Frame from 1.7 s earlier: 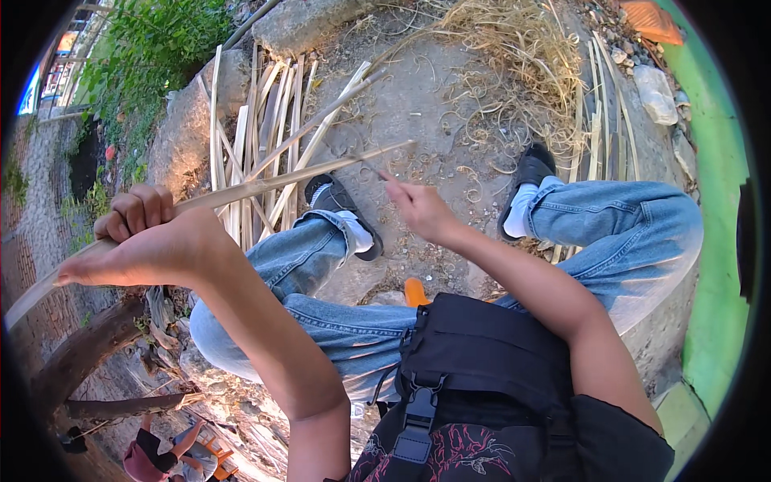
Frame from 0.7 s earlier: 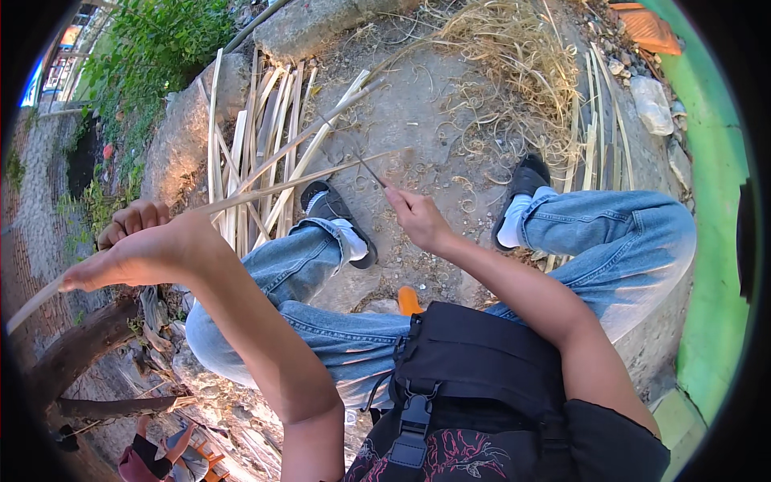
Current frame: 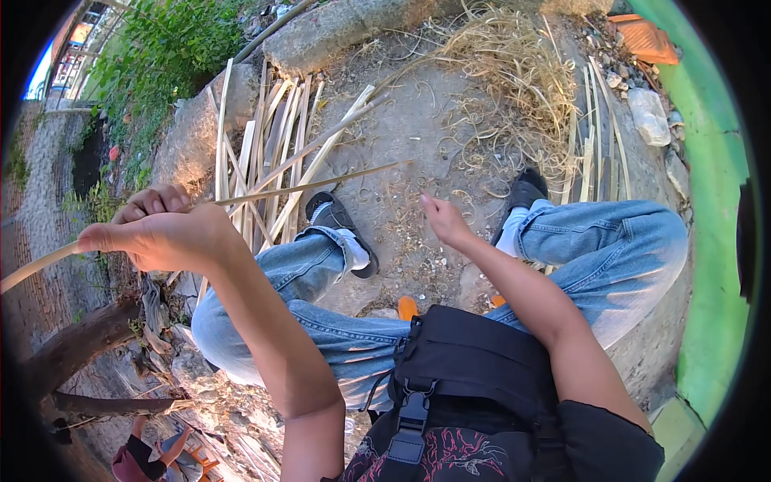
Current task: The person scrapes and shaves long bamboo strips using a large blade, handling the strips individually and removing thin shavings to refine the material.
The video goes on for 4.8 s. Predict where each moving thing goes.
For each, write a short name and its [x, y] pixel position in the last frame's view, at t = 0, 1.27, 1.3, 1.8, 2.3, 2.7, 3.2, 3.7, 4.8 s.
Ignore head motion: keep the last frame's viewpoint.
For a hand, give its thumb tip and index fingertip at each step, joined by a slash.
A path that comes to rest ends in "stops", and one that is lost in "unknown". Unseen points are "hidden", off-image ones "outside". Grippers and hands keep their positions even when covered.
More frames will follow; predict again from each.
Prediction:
long machete blade: hidden [322, 176] [306, 173] [307, 168] [385, 185] [316, 170] [352, 173] [341, 178] [341, 197]
tan bamboo strip: [217, 204] [182, 209] [177, 214] [187, 215] [188, 209] [175, 210] [120, 237] [129, 227] [155, 222]
left hand: [77, 249]/[144, 231] [93, 210]/[159, 221] [92, 213]/[159, 224] [97, 216]/[168, 231] [99, 200]/[167, 220] [100, 202]/[163, 220] [115, 208]/[187, 219] [104, 205]/[176, 216] [98, 211]/[168, 219]
right hand: [422, 197]/[421, 199] [370, 211]/[366, 215] [365, 215]/[358, 221] [371, 214]/[360, 206] [405, 202]/[401, 205] [364, 212]/[355, 209] [396, 185]/[394, 223] [389, 193]/[407, 236] [379, 213]/[343, 218]

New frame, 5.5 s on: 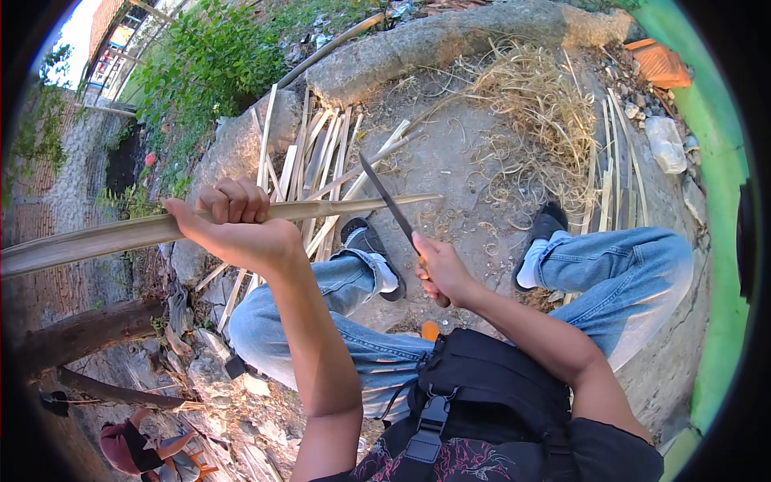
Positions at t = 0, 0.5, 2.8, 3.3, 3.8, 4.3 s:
long machete blade: [395, 212] [417, 214] [408, 246] [531, 172] [475, 172] [725, 197]
tan bamboo strip: [229, 217] [242, 216] [204, 228] [162, 297] hidden hidden
left hand: [165, 197]/[222, 214] [161, 209]/[220, 217] [128, 258]/[152, 222] [141, 361]/[133, 337] [185, 291]/[196, 293] [162, 270]/[167, 261]
right hand: [416, 235]/[408, 258] [430, 232]/[428, 225] [428, 250]/[428, 263] [524, 177]/[518, 185] [483, 202]/[487, 189] [705, 248]/[712, 249]

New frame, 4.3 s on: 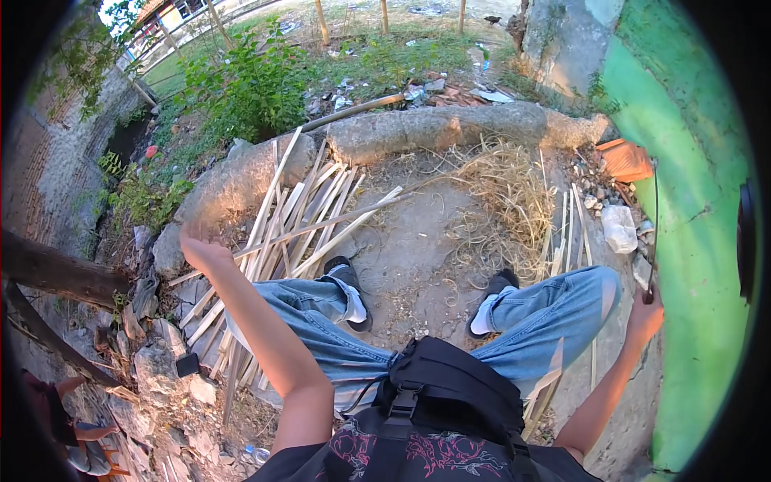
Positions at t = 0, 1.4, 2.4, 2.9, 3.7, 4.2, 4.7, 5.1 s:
long machete blade: [655, 241] [555, 370] [568, 381] [560, 373] [539, 365] [543, 365] [558, 353] [557, 348]
left hand: [180, 225]/[182, 223] [235, 225]/[250, 237] [242, 217]/[253, 233] stops
right hand: [638, 283]/[646, 285] [524, 391]/[541, 396] [550, 393]/[556, 396] [533, 388]/[539, 394] [516, 386]/[532, 388] [530, 391]/[534, 390] [541, 373]/[546, 378] [534, 364]/[540, 371]

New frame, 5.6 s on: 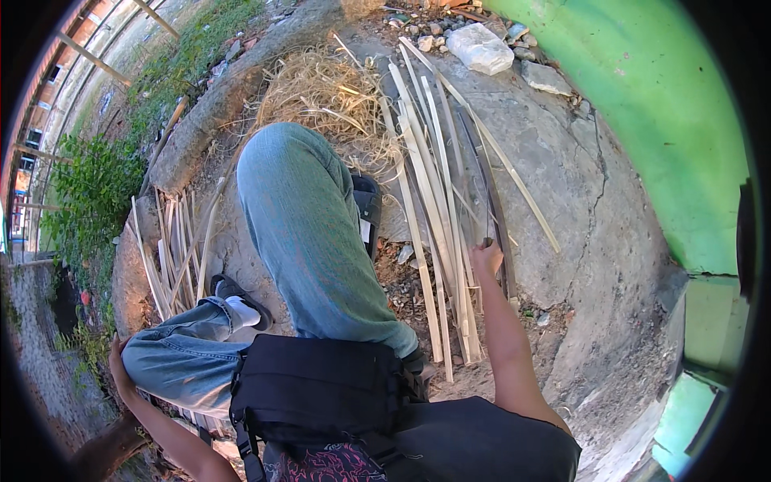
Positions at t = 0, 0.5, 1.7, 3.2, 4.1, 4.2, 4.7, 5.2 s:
long machete blade: [488, 207] [488, 210] [498, 167] [525, 139] [109, 80] [115, 77] [126, 132] [158, 168]
pale wide bamboo strip: [492, 142] [492, 142] [492, 142] [439, 110] [101, 191] [99, 201] [78, 183] [109, 164]
left hand: [113, 333]/[132, 334] [114, 335]/[132, 335] [115, 343]/[134, 343] [113, 318]/[125, 322] [71, 211]/[72, 201] [73, 219]/[75, 211] [90, 209]/[83, 207] [43, 293]/[51, 257]
right hand: [473, 243]/[481, 245] [474, 244]/[482, 244] [491, 201]/[499, 201] [494, 199]/[508, 204] [147, 130]/[162, 117] [150, 132]/[166, 123] [166, 206]/[165, 171] [202, 192]/[205, 178]

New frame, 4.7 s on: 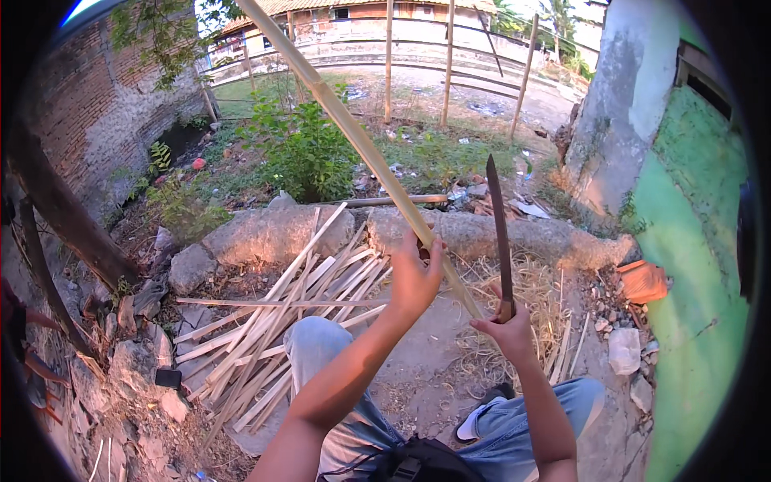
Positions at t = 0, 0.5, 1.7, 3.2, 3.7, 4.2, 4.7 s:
long machete blade: [502, 239] [469, 271] [485, 296] [425, 349] [390, 375] [362, 390] [414, 358]
pale wide bamboo strip: [373, 159] [401, 184] [362, 295] [473, 360] [514, 414] [507, 405] [514, 374]
left hand: [439, 240]/[427, 222] [333, 199]/[343, 181] [236, 283]/[307, 259] outside/[258, 463] outside outside outside
right hand: [477, 316]/[491, 293] [482, 326]/[492, 321] [491, 330]/[497, 355] [439, 394]/[449, 405] [426, 424]/[435, 428] [420, 433]/[426, 434] [437, 413]/[442, 417]

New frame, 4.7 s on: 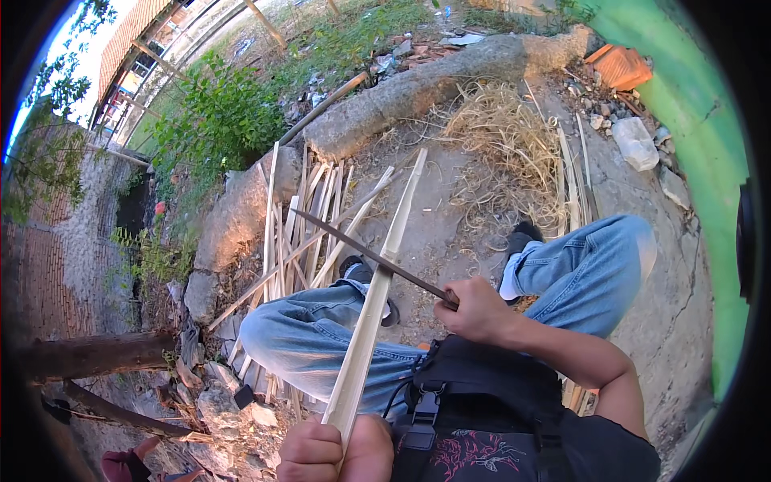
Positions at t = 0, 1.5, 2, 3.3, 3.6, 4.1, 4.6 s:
long machete blade: [379, 260] [323, 219] [362, 191] [299, 240] [304, 236] [319, 219] [346, 200]
pale wide bamboo strip: [376, 299] [328, 217] [344, 198] [318, 216] [311, 220] [310, 220] [312, 213]
left hand: outside [221, 333]/[263, 326] [227, 322]/[265, 317] [193, 319]/[240, 331] [189, 311]/[234, 325] [189, 322]/[234, 330] [187, 310]/[227, 329]
right hand: [436, 307]/[447, 306] [384, 261]/[395, 260] [395, 236]/[405, 242] [376, 276]/[388, 278] [370, 269]/[381, 274] [381, 257]/[393, 263] [382, 241]/[391, 246]

